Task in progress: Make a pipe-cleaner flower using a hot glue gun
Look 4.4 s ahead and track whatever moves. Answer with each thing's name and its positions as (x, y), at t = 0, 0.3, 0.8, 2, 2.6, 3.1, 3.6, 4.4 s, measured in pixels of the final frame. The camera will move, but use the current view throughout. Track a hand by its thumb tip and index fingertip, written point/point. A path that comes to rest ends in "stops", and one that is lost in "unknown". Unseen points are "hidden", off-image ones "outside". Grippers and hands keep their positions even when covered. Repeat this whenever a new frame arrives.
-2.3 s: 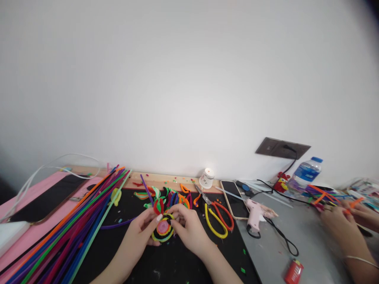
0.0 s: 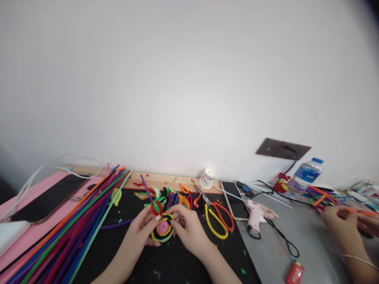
left hand: (163, 214)/(161, 205) (165, 217)/(162, 206) (165, 217)/(162, 208) (165, 217)/(162, 210) (165, 218)/(162, 210) (165, 217)/(163, 213) stops

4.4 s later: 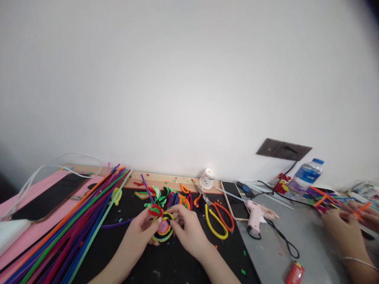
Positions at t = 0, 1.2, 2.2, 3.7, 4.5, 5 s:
pink hot glue gun: (256, 213) (258, 211) hidden (196, 219) stops
right hand: (172, 222)/(167, 216) (249, 207)/(259, 203) unknown

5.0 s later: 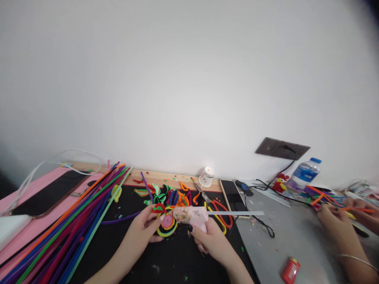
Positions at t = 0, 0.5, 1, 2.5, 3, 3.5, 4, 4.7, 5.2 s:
pink hot glue gun: (194, 217) (194, 217) (197, 218) hidden (267, 213) stops
orange pipe-cleaner petal: (183, 198) (183, 198) (183, 198) (183, 198) (183, 198) (183, 198) (183, 198) (192, 201) (193, 203)
right hand: (190, 228)/(191, 230) (191, 228)/(190, 229) (196, 229)/(189, 217) unknown

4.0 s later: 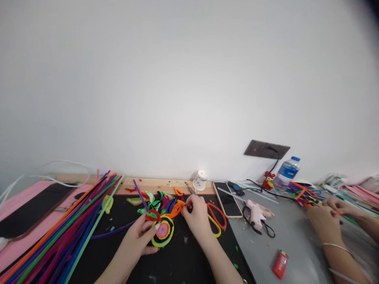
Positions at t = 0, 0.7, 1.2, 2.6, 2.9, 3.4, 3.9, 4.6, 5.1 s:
pipe-cleaner flower with multicolored spiral center: (162, 230) (162, 231) (162, 230) (161, 231) (161, 231) (161, 234) (162, 239) (164, 241) (164, 241)
orange pipe-cleaner petal: (180, 205) (187, 206) (187, 207) (194, 207) (192, 207) (181, 214) (176, 219) stops
left hand: (164, 222)/(160, 215) (167, 226)/(162, 215) (166, 224)/(161, 214) (165, 224)/(158, 215) (166, 223)/(158, 215) (167, 227)/(160, 220) (169, 232)/(165, 225) (170, 234)/(166, 230) (169, 236)/(166, 232)
right hand: (188, 208)/(187, 208) (194, 210)/(185, 201) (190, 210)/(183, 203) (195, 210)/(188, 207) (190, 209)/(187, 205) (179, 215)/(177, 213) (176, 224)/(180, 218) (175, 224)/(179, 220) (175, 224)/(179, 221)

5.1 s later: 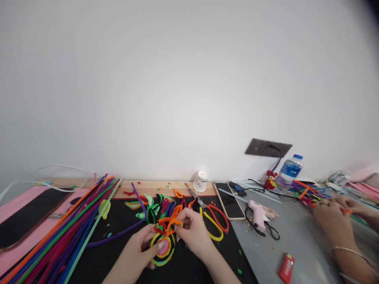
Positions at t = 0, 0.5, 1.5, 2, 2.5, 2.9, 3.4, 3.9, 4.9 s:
pipe-cleaner flower with multicolored spiral center: (163, 248) (162, 247) (160, 249) (161, 255) (160, 260) (161, 261) (161, 263) (161, 266) (160, 246)
orange pipe-cleaner petal: (174, 224) (174, 223) (173, 227) (176, 235) (172, 239) (175, 240) (174, 245) (176, 248) (173, 226)
left hand: (169, 242)/(166, 237) (169, 240)/(166, 233) (168, 237)/(166, 233) (167, 247)/(167, 240) (169, 248)/(168, 254) (169, 248)/(168, 252) (169, 252)/(169, 256) (171, 254)/(166, 258) (166, 236)/(162, 234)
right hand: (175, 228)/(178, 225) (175, 228)/(178, 225) (172, 233)/(170, 228) (168, 241)/(162, 227) (169, 235)/(164, 243) (167, 236)/(161, 236) (173, 232)/(162, 238) (171, 233)/(162, 233) (249, 204)/(262, 201)

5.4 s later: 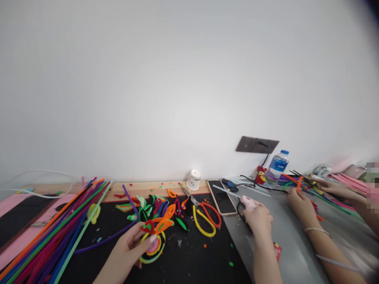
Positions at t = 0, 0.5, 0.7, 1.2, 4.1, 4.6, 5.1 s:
pipe-cleaner flower with multicolored spiral center: (152, 245) (152, 244) (152, 243) (153, 240) (154, 235) stops
pink hot glue gun: (252, 203) (254, 203) (263, 197) (246, 187) hidden (184, 223) (184, 223)
orange pipe-cleaner petal: (165, 225) (164, 224) (163, 222) (160, 218) (157, 213) stops
left hand: (157, 233)/(154, 230) (157, 233)/(155, 227) (156, 232)/(156, 222) (156, 228)/(154, 224) (152, 227)/(159, 226) stops

